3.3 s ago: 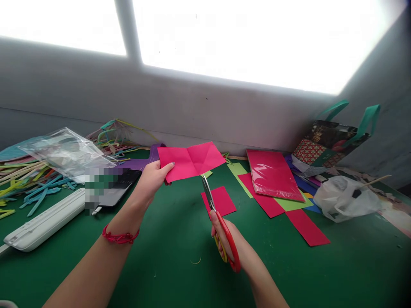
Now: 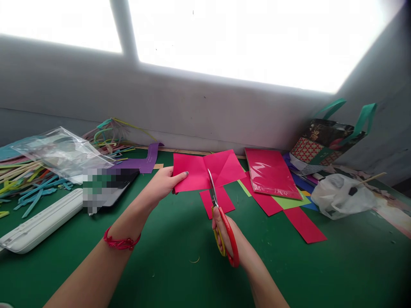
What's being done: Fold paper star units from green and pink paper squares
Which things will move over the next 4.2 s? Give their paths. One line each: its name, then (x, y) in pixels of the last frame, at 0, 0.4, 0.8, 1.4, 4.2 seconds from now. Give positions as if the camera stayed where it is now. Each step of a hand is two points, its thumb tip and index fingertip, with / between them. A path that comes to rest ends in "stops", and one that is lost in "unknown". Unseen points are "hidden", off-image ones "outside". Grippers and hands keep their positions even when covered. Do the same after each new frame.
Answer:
left hand: (189, 173)/(183, 181) (189, 174)/(182, 181) (187, 173)/(180, 181) (189, 174)/(184, 181) (195, 178)/(192, 184)

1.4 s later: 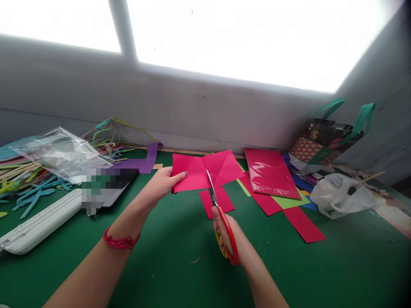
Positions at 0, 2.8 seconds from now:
left hand: (188, 174)/(183, 180) (195, 178)/(192, 184)

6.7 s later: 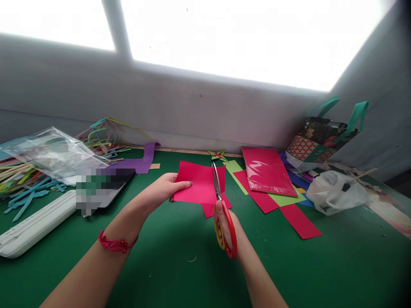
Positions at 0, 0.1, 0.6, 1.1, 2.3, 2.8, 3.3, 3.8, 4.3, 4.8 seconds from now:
scissors with red and yellow handles: (220, 205) (220, 205) (225, 202) (229, 198) (242, 196) (249, 196) stops
creased pink paper sheet: (198, 183) (198, 183) (192, 182) (183, 191) (186, 193) stops
pink paper square: hidden hidden (212, 198) (212, 198) (220, 196) (220, 196) (221, 194) (220, 195) (221, 196) (145, 207)
left hand: (194, 183)/(193, 189) (194, 183)/(192, 190) (189, 183)/(190, 183) (177, 188)/(176, 170) (212, 203)/(213, 201) (214, 196)/(209, 186) (211, 194)/(207, 183) (211, 191)/(208, 180) (230, 187)/(226, 186) (177, 166)/(171, 165)
right hand: (218, 201)/(216, 220) (218, 201)/(216, 220) (224, 197)/(221, 218) (227, 194)/(225, 212) (243, 192)/(234, 207) (253, 190)/(243, 204) (249, 192)/(240, 205) (250, 190)/(240, 204) (252, 190)/(242, 204) (248, 190)/(239, 205)

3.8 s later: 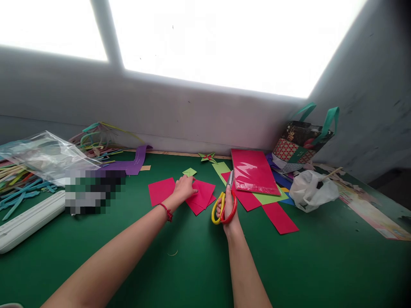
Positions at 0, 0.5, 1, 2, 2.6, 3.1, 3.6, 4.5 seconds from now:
scissors with red and yellow handles: (228, 194) (230, 195) (227, 194) (228, 193) (222, 193) (242, 193) (230, 190) (254, 197)
pink paper square: (202, 193) (200, 193) (127, 203) stops
folded pink paper sheet: (198, 208) (198, 208) (198, 208) (193, 195) (192, 198) (204, 198) (194, 205) (206, 198)
left hand: (198, 191)/(195, 180) (214, 187)/(211, 185) (165, 167)/(160, 167) (187, 189)/(185, 181) (181, 190)/(181, 187) (184, 205)/(184, 207) (190, 202)/(191, 186) (180, 193)/(188, 193)
right hand: (230, 188)/(222, 202) (232, 188)/(223, 202) (228, 189)/(221, 203) (219, 190)/(219, 200) (209, 193)/(211, 197) (224, 190)/(229, 189) (211, 192)/(216, 190) (232, 190)/(238, 194)

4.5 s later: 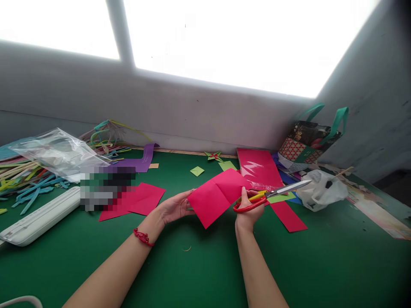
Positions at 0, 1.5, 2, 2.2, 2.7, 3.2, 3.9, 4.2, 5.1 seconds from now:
scissors with red and yellow handles: (266, 195) (209, 199) (205, 202) (208, 201) stops
folded pink paper sheet: (218, 195) (192, 151) (188, 145) (194, 151) stops
left hand: (193, 190)/(201, 190) (183, 155)/(182, 162) (178, 151)/(176, 159) (184, 155)/(183, 162) stops
right hand: (244, 188)/(249, 192) (208, 197)/(200, 208) (202, 200)/(199, 216) (206, 199)/(201, 214) (209, 197)/(203, 214) (208, 196)/(204, 214) (209, 195)/(204, 212) (209, 195)/(204, 213) (207, 198)/(206, 214)

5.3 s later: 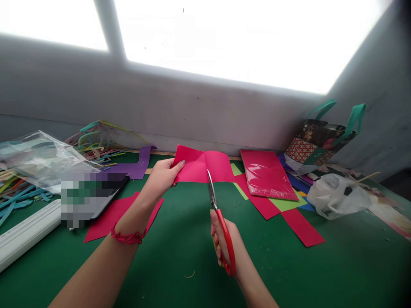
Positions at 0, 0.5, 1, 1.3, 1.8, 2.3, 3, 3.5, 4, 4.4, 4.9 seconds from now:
scissors with red and yellow handles: (216, 214) (216, 213) (218, 212) (219, 212) (219, 214) (219, 213) (219, 211) (222, 209) (227, 210) stops
folded pink paper sheet: (204, 166) (202, 165) (210, 171) (211, 174) (209, 175) (208, 174) (209, 171) (212, 176) (215, 182) stops
left hand: (186, 163)/(187, 169) (187, 163)/(188, 170) (194, 167)/(194, 174) (196, 170)/(192, 179) (196, 170)/(191, 180) (196, 170)/(190, 180) (197, 169)/(194, 178) (202, 173)/(201, 181) (205, 177)/(202, 187) stops
right hand: (213, 214)/(213, 233) (215, 213)/(211, 230) (217, 211)/(207, 228) (218, 211)/(211, 230) (216, 211)/(213, 230) (216, 211)/(213, 229) (215, 211)/(214, 228) (219, 209)/(214, 225) (226, 205)/(216, 223) stops

